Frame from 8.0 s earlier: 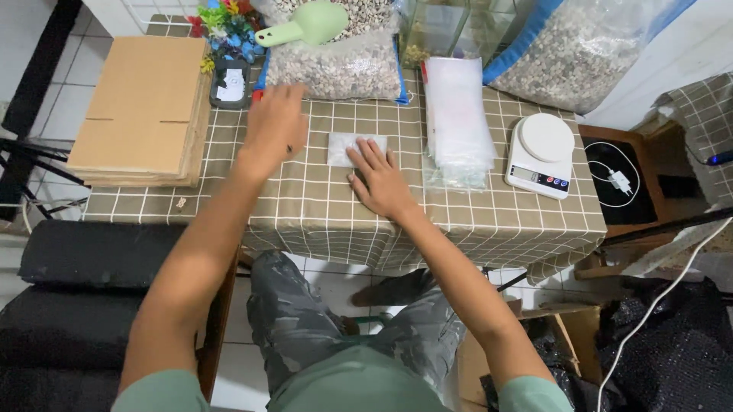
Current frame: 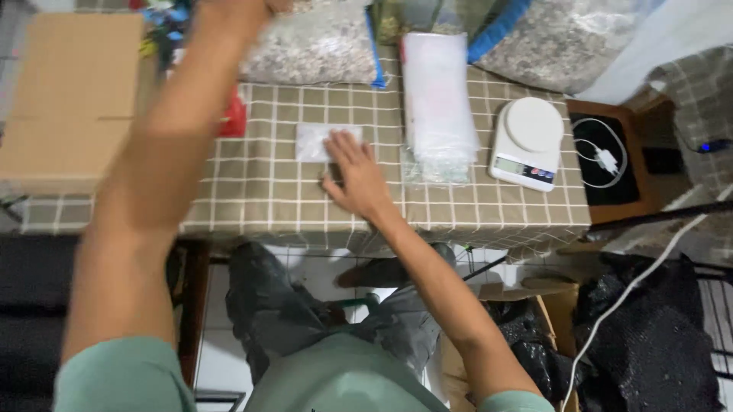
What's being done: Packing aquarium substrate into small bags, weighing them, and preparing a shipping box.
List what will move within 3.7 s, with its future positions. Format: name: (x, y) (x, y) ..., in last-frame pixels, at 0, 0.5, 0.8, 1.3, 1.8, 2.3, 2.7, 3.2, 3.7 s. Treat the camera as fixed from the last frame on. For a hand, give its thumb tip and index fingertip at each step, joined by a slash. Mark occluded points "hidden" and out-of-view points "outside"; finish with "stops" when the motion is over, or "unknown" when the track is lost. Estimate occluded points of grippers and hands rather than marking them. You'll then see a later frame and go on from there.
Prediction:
black plastic wrap sheet: (525, 343) (525, 343) (525, 343) (525, 343) (525, 343) (525, 343) (525, 343) (531, 360) (545, 343)
right hand: (323, 180)/(323, 141) (331, 172)/(330, 151) (339, 178)/(331, 152) (427, 262)/(419, 240) (419, 283)/(408, 267) (500, 353)/(502, 347) (501, 321)/(504, 315) (520, 310)/(517, 312) (581, 350)/(586, 350)

